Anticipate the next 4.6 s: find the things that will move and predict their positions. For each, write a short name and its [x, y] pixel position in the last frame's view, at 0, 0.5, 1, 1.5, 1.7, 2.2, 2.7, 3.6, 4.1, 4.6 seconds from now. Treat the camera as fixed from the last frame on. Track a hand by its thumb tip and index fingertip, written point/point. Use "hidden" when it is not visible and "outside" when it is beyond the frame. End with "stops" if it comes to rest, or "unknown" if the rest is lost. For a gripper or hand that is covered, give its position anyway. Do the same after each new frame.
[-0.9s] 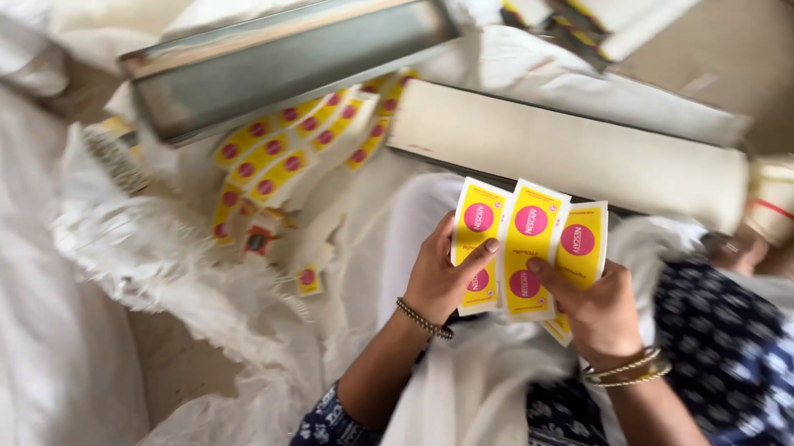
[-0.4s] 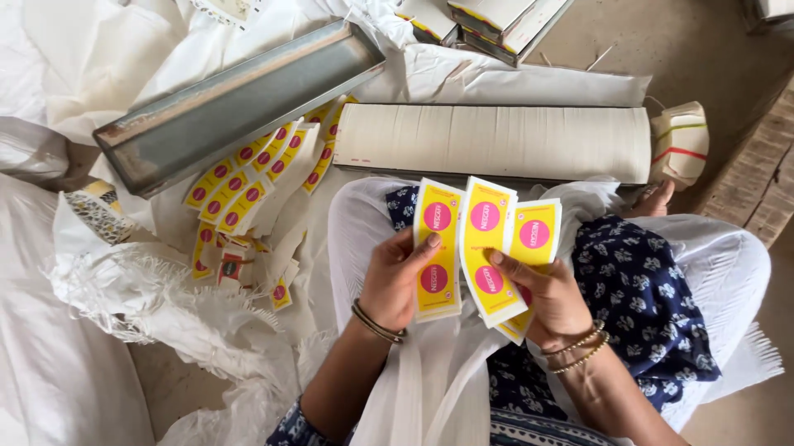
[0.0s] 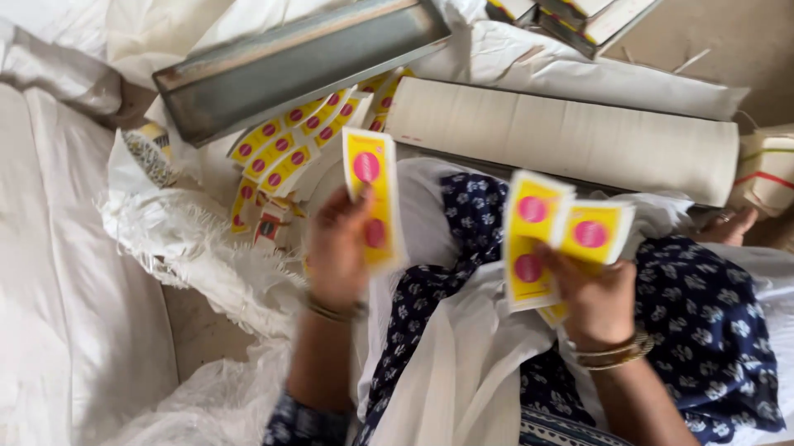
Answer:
yellow label strip with pink circles: [372, 201] [340, 208] stops
stack of yellow labels with pink circles: [556, 243] [467, 218] [454, 260] [415, 194] [399, 188] [406, 195] [405, 196] [400, 177] outside [763, 158]
left hand: [373, 196]/[379, 196] [378, 189]/[381, 169] [457, 255]/[456, 256] [334, 192]/[352, 179] [349, 199]/[368, 176] [396, 202]/[395, 189] [370, 184]/[378, 181] [388, 176]/[395, 169] [672, 104]/[680, 60] [730, 176]/[753, 105]
right hand: [541, 250]/[548, 237] [459, 224]/[467, 203] [492, 198]/[454, 211] [425, 204]/[419, 192] [409, 191]/[405, 177] [405, 202]/[411, 185] [471, 173]/[441, 174] [417, 180]/[415, 163] outside [766, 148]/outside

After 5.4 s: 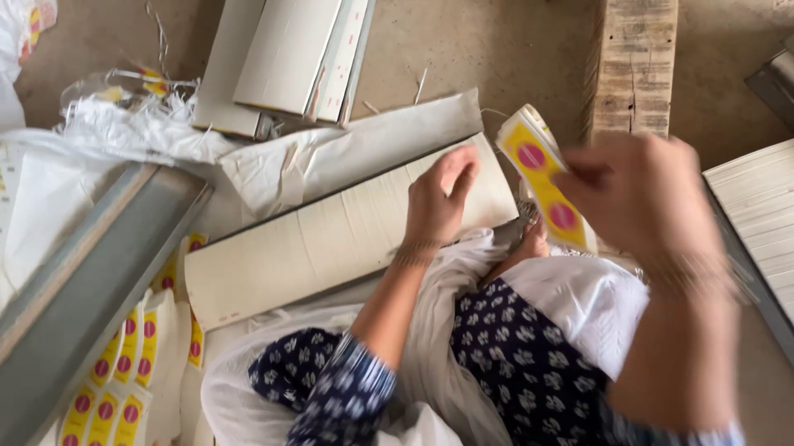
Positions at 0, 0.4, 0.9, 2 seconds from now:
stack of yellow labels with pink circles: [546, 181] [564, 342] [569, 339] [488, 147]
left hand: [480, 171]/[475, 151] [491, 324]/[509, 288] [552, 337]/[552, 296] [484, 154]/[442, 104]
right hand: [559, 185]/[561, 174] [591, 373]/[587, 350] [598, 373]/[594, 336] [477, 138]/[494, 132]

